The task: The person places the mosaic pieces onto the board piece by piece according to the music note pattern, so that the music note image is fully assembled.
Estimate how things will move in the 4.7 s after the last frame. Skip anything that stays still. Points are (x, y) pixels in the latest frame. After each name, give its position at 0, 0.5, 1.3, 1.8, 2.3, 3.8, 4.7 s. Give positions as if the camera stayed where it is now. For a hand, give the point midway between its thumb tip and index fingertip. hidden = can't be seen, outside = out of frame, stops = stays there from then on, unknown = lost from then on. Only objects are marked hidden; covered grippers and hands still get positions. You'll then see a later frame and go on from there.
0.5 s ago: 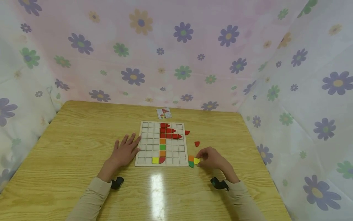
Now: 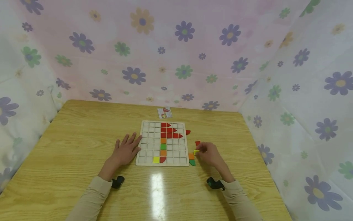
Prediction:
yellow square tile: (196, 152) (179, 154) (158, 155) stops
red quarter-circle tile: (188, 132) (188, 132) (188, 132) (188, 132) (188, 132) (190, 139) (168, 149)
right hand: (200, 153) (184, 155) (162, 155) (160, 153) (160, 152) (191, 140) (171, 149)

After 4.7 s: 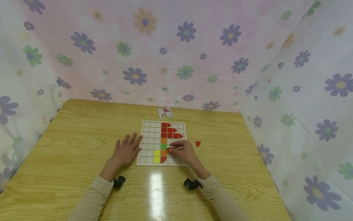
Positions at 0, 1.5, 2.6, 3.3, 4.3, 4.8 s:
red quarter-circle tile: (169, 149) (157, 146) stops
red quarter-circle tile: (198, 144) (198, 144) (198, 144) (199, 143) (192, 150) (171, 151)
right hand: (172, 149) (160, 148) (175, 139) (199, 145) (193, 153) (172, 150)

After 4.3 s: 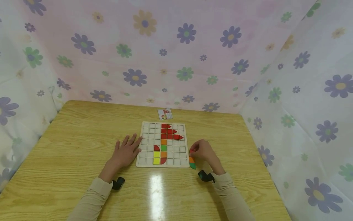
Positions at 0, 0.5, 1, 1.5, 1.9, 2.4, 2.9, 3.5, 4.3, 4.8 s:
red quarter-circle tile: (192, 152) (171, 152) (154, 150) (151, 148) stops
orange square tile: (191, 160) (191, 160) (191, 160) (191, 160) (191, 160) (191, 160) (192, 159) (192, 159) (187, 151) (167, 158)
right hand: (194, 154) (172, 151) (157, 149) (154, 146) (154, 147) (154, 147) (164, 143) (194, 161) (188, 154) (169, 159)

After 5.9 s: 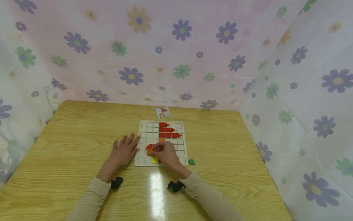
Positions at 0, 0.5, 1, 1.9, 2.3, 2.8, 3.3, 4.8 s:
green quarter-circle tile: (191, 162) (191, 162) (191, 162) (191, 162) (191, 162) (195, 163) (194, 158) (151, 160)
right hand: (153, 152) (152, 153) (152, 153) (168, 152) (190, 156) (196, 166) (194, 159) (154, 160)

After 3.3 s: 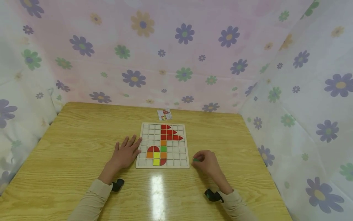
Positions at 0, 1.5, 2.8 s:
green quarter-circle tile: (196, 160) (153, 162) (149, 161)
right hand: (195, 162) (156, 162) (152, 162)

